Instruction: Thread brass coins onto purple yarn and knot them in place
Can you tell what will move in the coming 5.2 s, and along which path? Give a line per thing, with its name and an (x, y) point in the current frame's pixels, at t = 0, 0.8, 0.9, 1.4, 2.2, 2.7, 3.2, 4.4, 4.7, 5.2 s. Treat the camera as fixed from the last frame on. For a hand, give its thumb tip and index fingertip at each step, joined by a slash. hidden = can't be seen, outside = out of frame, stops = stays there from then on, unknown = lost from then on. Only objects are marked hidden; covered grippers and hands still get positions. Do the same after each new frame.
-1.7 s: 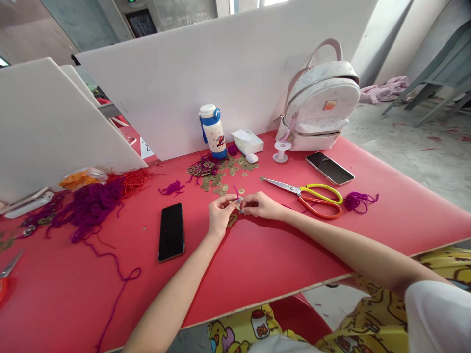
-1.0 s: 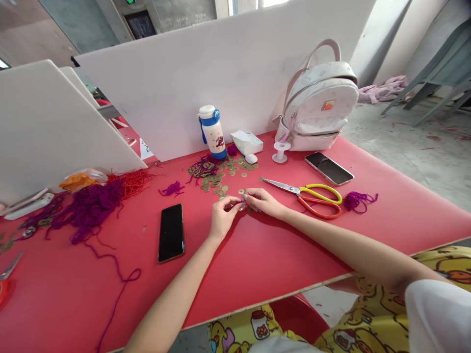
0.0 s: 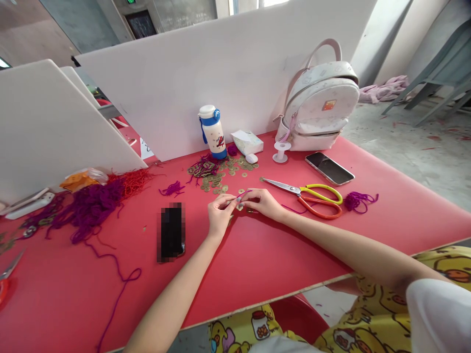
right hand: (240, 205)/(240, 208) (246, 199)/(242, 204) (245, 201)/(243, 207) (245, 194)/(250, 203) (247, 194)/(247, 200) (249, 188)/(248, 194) (243, 198)/(243, 198) (241, 202)/(243, 206) (245, 208)/(244, 210) (241, 199)/(249, 204)

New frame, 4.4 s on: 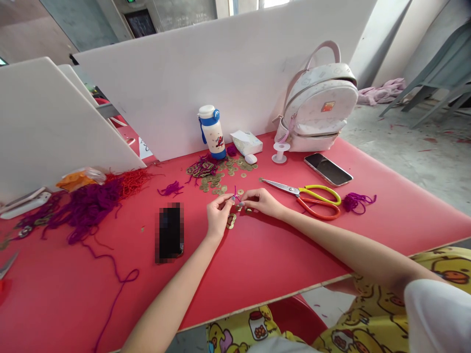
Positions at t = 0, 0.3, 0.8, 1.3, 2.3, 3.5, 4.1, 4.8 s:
left hand: (235, 196)/(235, 196) (235, 196)/(236, 196) (243, 202)/(241, 202) (243, 206)/(244, 201) (239, 200)/(234, 197) (238, 201)/(239, 200) stops
right hand: (240, 203)/(242, 207) (244, 208)/(243, 210) (240, 199)/(248, 204) (247, 190)/(255, 198) (242, 197)/(242, 192) (246, 193)/(244, 193) (246, 202)/(241, 203) (241, 202)/(241, 205)

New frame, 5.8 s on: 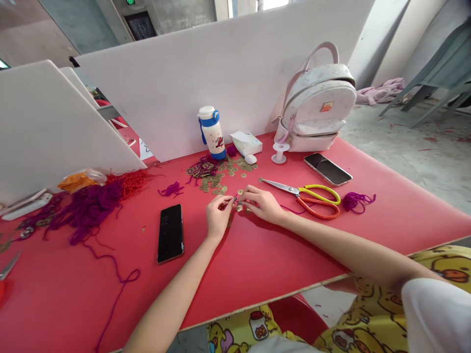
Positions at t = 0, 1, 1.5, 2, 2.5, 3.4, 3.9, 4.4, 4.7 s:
left hand: (235, 199)/(236, 201) (237, 199)/(237, 202) (244, 203)/(243, 206) (236, 200)/(237, 201) (240, 201)/(241, 202) (238, 202)/(241, 202) (238, 202)/(241, 204) (238, 202)/(242, 201) (235, 199)/(239, 199)
right hand: (242, 202)/(239, 205) (243, 205)/(242, 208) (244, 195)/(249, 201) (240, 207)/(237, 209) (245, 196)/(242, 198) (243, 197)/(242, 197) (242, 200)/(242, 200) (244, 194)/(245, 196) (241, 199)/(243, 201)

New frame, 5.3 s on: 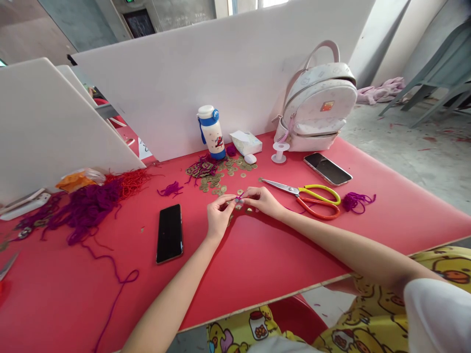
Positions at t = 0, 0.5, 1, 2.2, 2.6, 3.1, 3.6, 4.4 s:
left hand: (237, 199)/(238, 198) (238, 199)/(239, 198) (242, 204)/(241, 202) (235, 199)/(236, 201) (245, 208)/(245, 211) (235, 198)/(236, 203) stops

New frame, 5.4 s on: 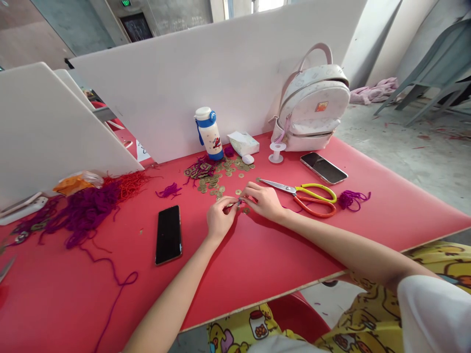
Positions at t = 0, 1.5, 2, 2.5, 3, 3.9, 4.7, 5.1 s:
right hand: (242, 197)/(242, 200) (242, 195)/(243, 197) (239, 198)/(241, 205) (240, 205)/(240, 210) (240, 198)/(246, 205) (240, 196)/(242, 202) (241, 200)/(241, 205) (242, 204)/(242, 210)

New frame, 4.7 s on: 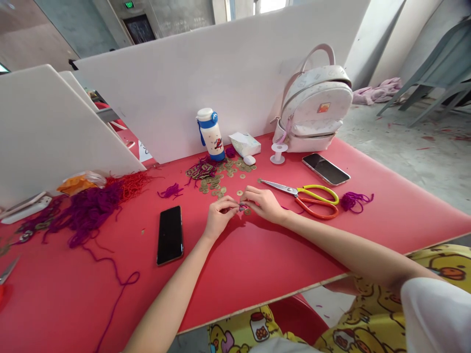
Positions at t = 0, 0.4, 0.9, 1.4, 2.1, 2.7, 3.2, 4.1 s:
left hand: (242, 207)/(242, 211) (235, 199)/(235, 203) (241, 204)/(241, 206) (235, 198)/(235, 199) (234, 197)/(234, 199) (236, 201)/(235, 202) (241, 204)/(241, 202) (240, 202)/(240, 202)
right hand: (243, 201)/(242, 206) (243, 205)/(243, 210) (244, 199)/(245, 207) (240, 211)/(237, 215) (237, 206)/(238, 209) (244, 204)/(239, 208) (244, 198)/(241, 202) (244, 197)/(242, 198)

